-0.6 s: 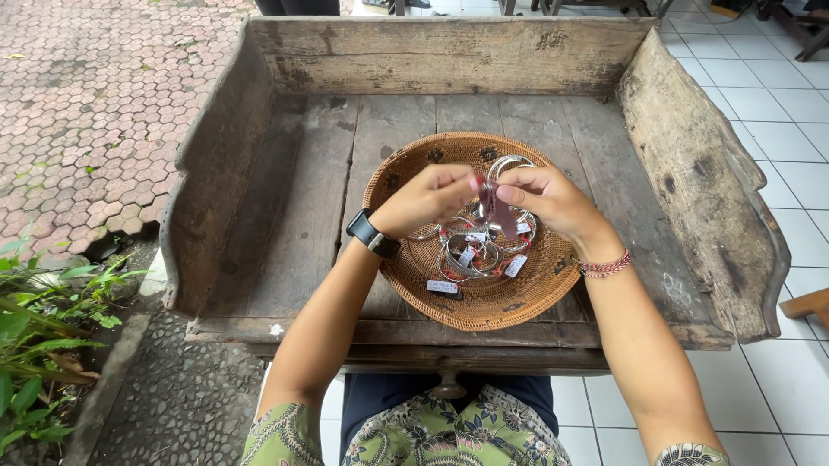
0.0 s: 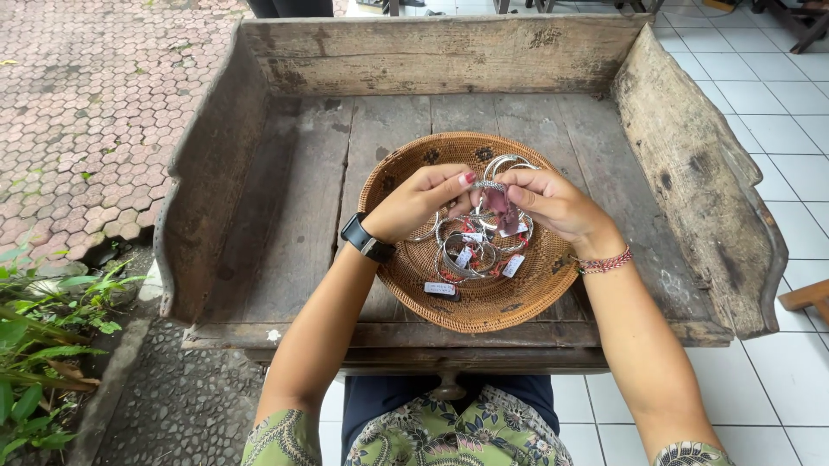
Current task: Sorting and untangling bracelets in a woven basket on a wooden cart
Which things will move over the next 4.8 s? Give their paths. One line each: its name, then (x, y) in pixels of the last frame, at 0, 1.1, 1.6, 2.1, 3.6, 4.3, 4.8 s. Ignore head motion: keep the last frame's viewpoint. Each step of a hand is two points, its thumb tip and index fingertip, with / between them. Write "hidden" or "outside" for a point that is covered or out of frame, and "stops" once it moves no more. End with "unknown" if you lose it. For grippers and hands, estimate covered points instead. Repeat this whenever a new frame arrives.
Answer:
silver bangle bracelet: (490, 201) (485, 214) (486, 212) (490, 207) (482, 194) (470, 179) (474, 177)
maroon polishing cloth: (503, 212) (504, 221) (499, 220) (506, 220) (500, 204) (494, 190) (496, 192)
left hand: (473, 176)/(482, 208) (483, 197)/(481, 222) (466, 196)/(473, 217) (472, 191)/(476, 211) (474, 181)/(474, 207) (461, 163)/(469, 186) (464, 163)/(480, 179)
right hand: (508, 189)/(493, 202) (489, 201)/(485, 219) (506, 205)/(499, 220) (507, 196)/(492, 209) (491, 190)/(487, 196) (494, 175)/(482, 163) (499, 168)/(489, 172)

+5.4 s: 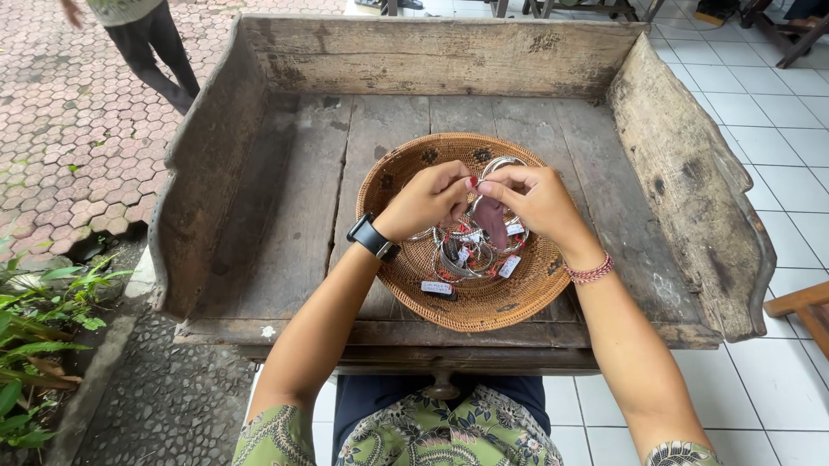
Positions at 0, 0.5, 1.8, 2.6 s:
maroon polishing cloth: (491, 217) (491, 201) (505, 203) (484, 202)
left hand: (469, 182)/(472, 192) (460, 167)/(465, 179) (474, 190)/(474, 200) (462, 179)/(461, 186)
right hand: (480, 186)/(478, 183) (488, 178)/(485, 170) (491, 167)/(488, 161) (498, 180)/(483, 156)

